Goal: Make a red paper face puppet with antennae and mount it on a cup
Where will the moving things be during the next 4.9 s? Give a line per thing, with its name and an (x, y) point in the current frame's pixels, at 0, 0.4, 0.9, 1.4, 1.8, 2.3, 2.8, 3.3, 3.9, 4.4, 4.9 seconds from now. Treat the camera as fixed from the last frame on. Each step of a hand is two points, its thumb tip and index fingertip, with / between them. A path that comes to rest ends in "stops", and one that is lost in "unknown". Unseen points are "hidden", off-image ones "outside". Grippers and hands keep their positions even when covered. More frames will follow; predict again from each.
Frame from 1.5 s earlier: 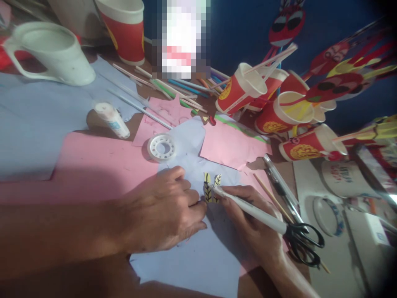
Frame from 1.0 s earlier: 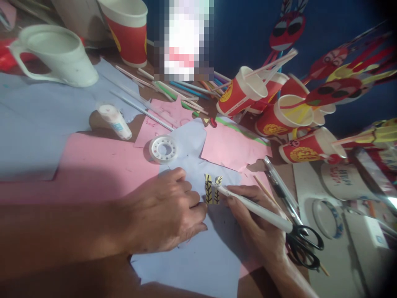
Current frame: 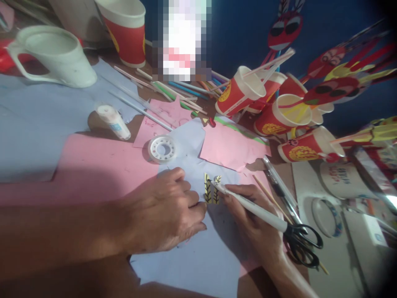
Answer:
white marker pen: (251, 207) (253, 208) (248, 208) (253, 206) (250, 206) (250, 205) (249, 206) (261, 203) (296, 213) (300, 233) (309, 247)
red paper face: hidden hidden hidden hidden hidden hidden hidden hidden (189, 204) (195, 198) (194, 197)
left hand: (205, 222)/(194, 215) (205, 224)/(193, 217) (205, 222)/(195, 217) (204, 223)/(195, 215) (205, 222)/(194, 217) (205, 223)/(193, 217) (205, 223)/(194, 217) (205, 222)/(199, 213) (200, 219)/(195, 213) (191, 212)/(192, 214) (204, 212)/(218, 210)
right hand: (229, 195)/(228, 191) (229, 197)/(228, 192) (225, 197)/(224, 192) (228, 196)/(227, 189) (227, 195)/(226, 189) (227, 193)/(226, 188) (225, 196)/(225, 189) (236, 192)/(236, 187) (265, 196)/(265, 190) (283, 218)/(262, 210) (290, 241)/(266, 218)

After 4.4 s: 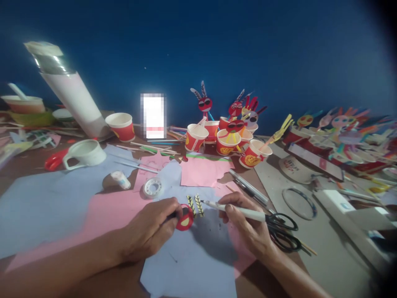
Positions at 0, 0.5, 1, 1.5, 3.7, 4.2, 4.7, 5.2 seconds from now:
white marker pen: (236, 210) (227, 214) (210, 223) (199, 231) (196, 196) (184, 192) stops
black marker cap: (172, 216) (171, 216) (178, 223) (178, 230) (196, 172) stops
left hand: (175, 221)/(178, 224) (182, 217)/(194, 216) (183, 229)/(192, 226) (184, 239)/(190, 237) unknown
right hand: (227, 205)/(220, 206) (227, 216)/(217, 208) (222, 223)/(212, 224) (216, 234)/(208, 234) (210, 206)/(208, 191) (203, 209)/(198, 205) (181, 220)/(176, 208) (183, 240)/(175, 209)

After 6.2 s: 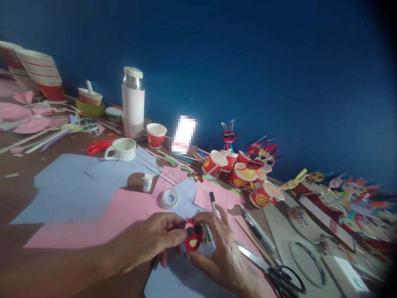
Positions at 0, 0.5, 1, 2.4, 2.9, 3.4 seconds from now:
red paper face: (192, 236) (190, 236) (191, 243) (182, 254) (179, 253) (183, 246)
yellow paper antenna with black chevrons: (205, 233) (205, 233) (205, 233) (204, 232) (209, 230) (212, 228)
left hand: (190, 231)/(188, 233) (189, 228)/(183, 242) (187, 236)/(185, 246) (183, 244)/(182, 252) (183, 247)/(190, 257) (180, 242)/(181, 251)
right hand: (190, 251)/(194, 226) (203, 234)/(199, 217) (199, 233)/(199, 245) (206, 219)/(203, 221) (213, 215)/(210, 219) (215, 214)/(211, 216)

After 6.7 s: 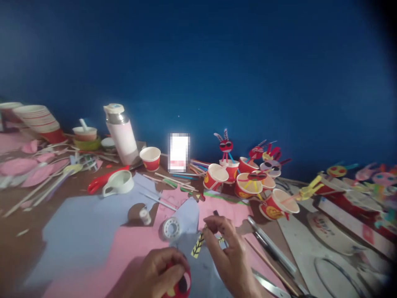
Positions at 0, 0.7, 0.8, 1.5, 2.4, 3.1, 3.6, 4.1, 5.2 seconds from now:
white marker pen: (222, 230) (222, 230) (222, 230) (222, 230) (227, 238) (231, 264) (218, 294) (218, 294) hidden
black marker cap: (216, 214) (216, 214) (216, 214) (216, 214) (216, 215) (222, 235) (207, 250) hidden hidden
red paper face: (180, 284) (170, 278) (169, 278) (175, 277) (182, 289) (176, 282) (176, 283) (177, 287) (174, 289)
yellow paper antenna with black chevrons: (198, 244) (191, 255) (192, 254) (210, 259) (200, 265) stops
left hand: (190, 268)/(186, 278) (184, 259)/(178, 270) (184, 259)/(178, 271) (180, 270)/(187, 254) (188, 278)/(184, 287) (183, 276)/(179, 288) (186, 266)/(183, 281) (181, 279)/(178, 287) (177, 280)/(174, 287)
right hand: (209, 227)/(206, 222) (205, 236)/(200, 228) (204, 239)/(200, 234) (205, 263)/(210, 273) (230, 247)/(233, 254) (235, 276)/(240, 285) (217, 266)/(222, 281) (189, 274)/(192, 282) (185, 266)/(190, 279)

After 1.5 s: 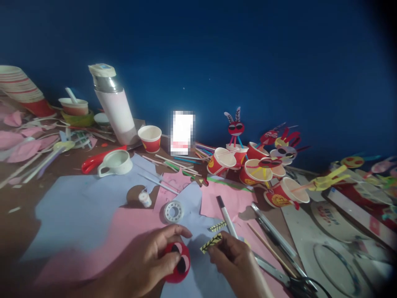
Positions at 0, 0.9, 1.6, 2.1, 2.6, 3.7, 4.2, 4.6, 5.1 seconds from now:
white marker pen: (230, 225) (230, 224) (233, 249) (221, 279) (221, 279) hidden hidden hidden hidden
black marker cap: (220, 202) (220, 201) (224, 221) (210, 236) hidden hidden hidden hidden hidden
red paper face: (176, 262) (184, 274) (178, 267) (178, 268) (179, 270) (176, 273) (169, 271) (173, 269) (165, 269)
yellow paper antenna with black chevrons: (211, 243) (200, 247) stops
white tape roll: (173, 211) (173, 211) (173, 211) (173, 211) (173, 211) (173, 211) (173, 214) (179, 223) hidden
left hand: (182, 255)/(189, 239) (191, 265)/(186, 271) (186, 263)/(180, 272) (189, 253)/(185, 265) (183, 263)/(180, 270) (178, 265)/(176, 271) (164, 282)/(173, 288) (167, 281)/(174, 285) (180, 284)/(190, 279)
right hand: (208, 248)/(212, 257) (233, 233)/(235, 240) (236, 259)/(241, 268) (221, 252)/(224, 266) (191, 258)/(194, 267) (187, 251)/(192, 264) (176, 228)/(169, 205) (177, 231)/(173, 208) (151, 201)/(149, 197)

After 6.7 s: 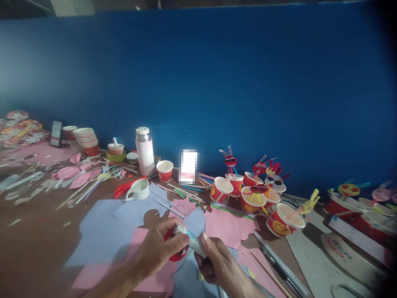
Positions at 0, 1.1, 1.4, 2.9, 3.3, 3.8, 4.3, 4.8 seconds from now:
red paper face: (177, 245) (198, 220) (198, 218) hidden hidden hidden (196, 227) (185, 277)
white glue stick: (191, 240) (212, 218) (213, 213) hidden hidden (212, 214) (229, 215) (234, 259)
left hand: (190, 233)/(182, 243) (211, 211)/(204, 217) (211, 208)/(205, 215) unknown
right hand: (202, 231)/(200, 261) (224, 211)/(218, 240) (220, 221)/(218, 230) unknown

